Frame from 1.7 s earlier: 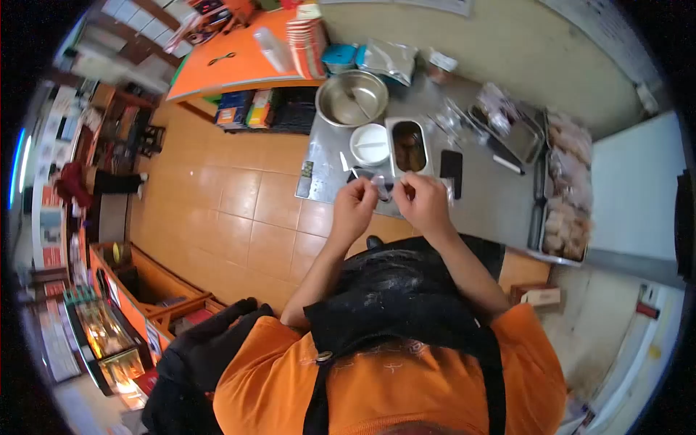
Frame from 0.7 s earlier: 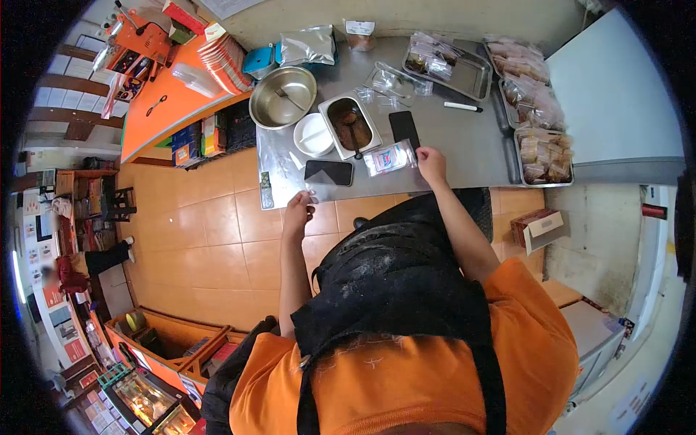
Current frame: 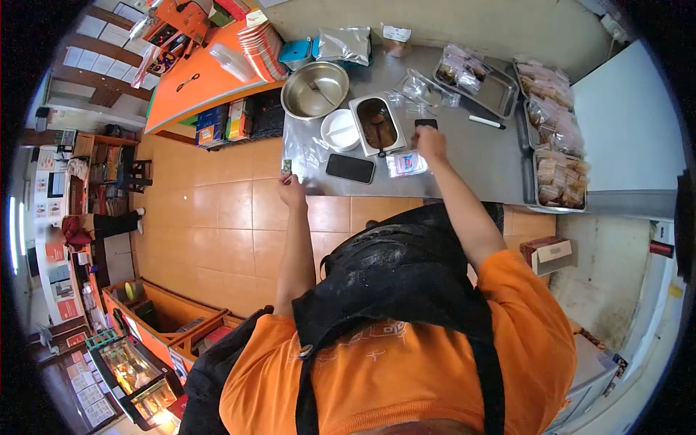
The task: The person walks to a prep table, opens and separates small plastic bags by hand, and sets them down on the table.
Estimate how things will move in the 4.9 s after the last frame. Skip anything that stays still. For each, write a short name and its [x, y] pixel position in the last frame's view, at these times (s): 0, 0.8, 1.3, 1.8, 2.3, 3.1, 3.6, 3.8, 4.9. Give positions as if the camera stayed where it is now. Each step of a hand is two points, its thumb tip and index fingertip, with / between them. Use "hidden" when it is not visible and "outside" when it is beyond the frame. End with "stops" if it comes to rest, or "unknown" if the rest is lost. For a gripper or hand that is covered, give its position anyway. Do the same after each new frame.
small clear zip bag: [287, 177] [378, 196] [386, 198] [373, 190] [364, 188] [350, 183] [363, 231] [376, 236] [359, 200]
left hand: [295, 173]/[290, 173] [379, 196]/[378, 198] [371, 196]/[374, 197] [369, 196]/[369, 196] [355, 200]/[349, 205] [337, 180]/[338, 187] [348, 209]/[341, 208] [344, 209]/[349, 213] [335, 191]/[330, 187]
right hand: [417, 137]/[419, 136] [383, 200]/[386, 194] [381, 197]/[384, 194] [368, 196]/[374, 197] [374, 187]/[381, 190] [353, 201]/[354, 192] [369, 219]/[369, 210] [375, 205]/[373, 206] [368, 185]/[372, 182]

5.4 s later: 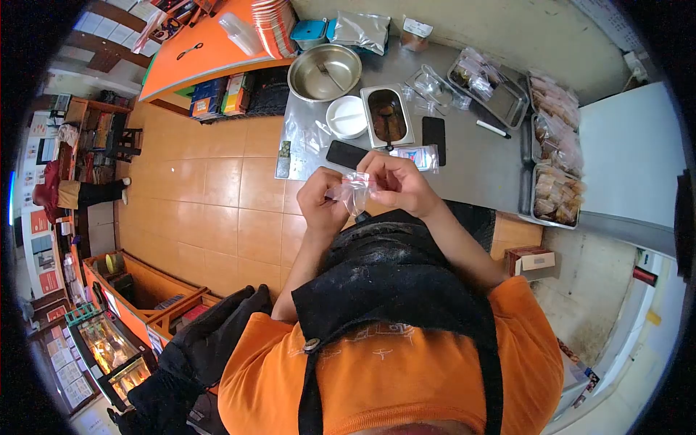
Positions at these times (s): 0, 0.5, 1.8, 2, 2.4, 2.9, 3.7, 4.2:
small clear zip bag: [355, 192] [373, 218] [424, 101] stops
left hand: [347, 182]/[339, 188] [354, 189]/[359, 189] [343, 187]/[338, 173] [340, 197]/[340, 180] [334, 186]/[336, 180] [345, 190]/[347, 185] stops
right hand: [374, 192]/[370, 181] [381, 192]/[376, 195] [430, 111]/[433, 106] [441, 128]/[444, 123] [436, 159]/[436, 158] [431, 159]/[432, 159] [429, 160]/[434, 159] [437, 155]/[438, 156]

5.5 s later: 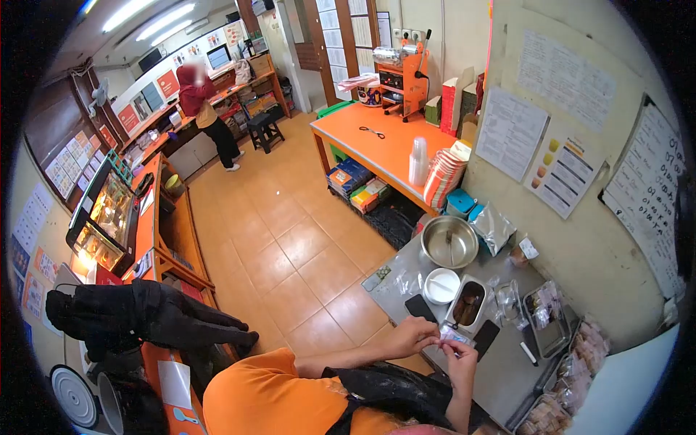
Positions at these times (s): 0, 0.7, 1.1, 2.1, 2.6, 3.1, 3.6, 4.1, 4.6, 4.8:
small clear zip bag: [443, 340] [441, 342] [433, 340] [431, 330] [420, 336] [424, 343] [427, 363] [424, 369] [432, 362] [438, 364]
left hand: [437, 341]/[434, 337] [438, 343]/[434, 341] [431, 343]/[430, 340] [425, 338]/[418, 336] [413, 329]/[407, 334] [414, 346]/[410, 343] [423, 339]/[423, 347] [421, 340]/[421, 344] [425, 343]/[424, 341] [425, 346]/[425, 342]
right hand: [444, 346]/[443, 343] [438, 348]/[443, 347] [433, 344]/[436, 348] [435, 339]/[438, 342] [417, 344]/[418, 340] [428, 348]/[424, 350] [443, 342]/[438, 346] [437, 347]/[432, 342] [448, 342]/[442, 344] [452, 347]/[445, 345]

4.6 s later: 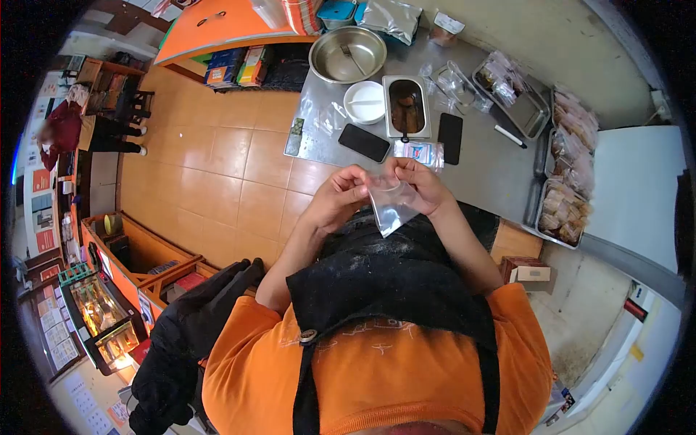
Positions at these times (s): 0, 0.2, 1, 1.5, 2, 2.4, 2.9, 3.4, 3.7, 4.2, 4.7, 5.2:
small clear zip bag: [391, 206] [399, 206] [411, 193] [386, 195] [330, 168] [273, 161] [304, 163] [321, 177] [331, 181] [343, 192] [365, 218] [370, 186]
left hand: [367, 189]/[366, 185] [369, 192]/[368, 186] [378, 195]/[380, 189] [360, 196]/[363, 193] [304, 178]/[301, 176] [239, 191]/[238, 207] [280, 182]/[273, 190] [307, 178]/[296, 168] [304, 186]/[300, 180] [309, 202]/[316, 200] [344, 221]/[339, 214] [344, 181]/[350, 175]
right hand: [397, 170]/[392, 176] [403, 177]/[395, 177] [405, 164]/[399, 167] [390, 162]/[393, 181] [313, 165]/[319, 160] [269, 160]/[268, 162] [302, 160]/[296, 161] [314, 186]/[314, 175] [318, 179]/[323, 177] [338, 170]/[344, 174] [367, 209]/[366, 196] [376, 169]/[383, 174]

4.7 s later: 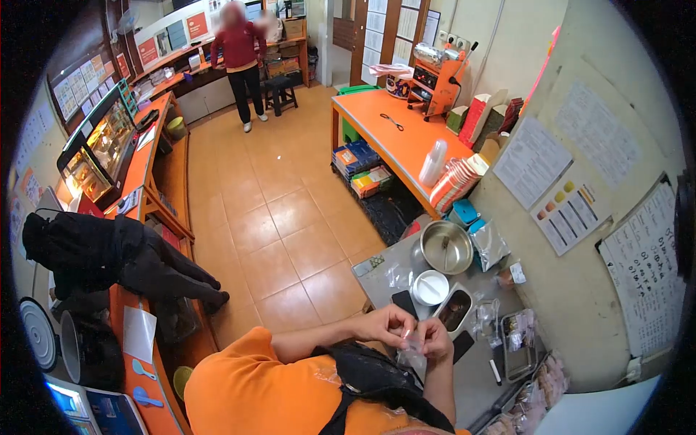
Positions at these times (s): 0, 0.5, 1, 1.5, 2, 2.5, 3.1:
small clear zip bag: [411, 355] [426, 340] [448, 288] [449, 296] [425, 343] [493, 332] [486, 325]
left hand: [406, 347]/[403, 341] [424, 326]/[426, 326] [443, 283]/[444, 281] [431, 290]/[431, 290] [414, 332]/[410, 334] [407, 330]/[410, 328] [339, 307]/[336, 309]
right hand: [424, 350]/[423, 344] [442, 334]/[438, 339] [463, 286]/[454, 283] [458, 299]/[456, 290] [430, 354]/[431, 353] [493, 335]/[489, 336] [459, 350]/[463, 356]

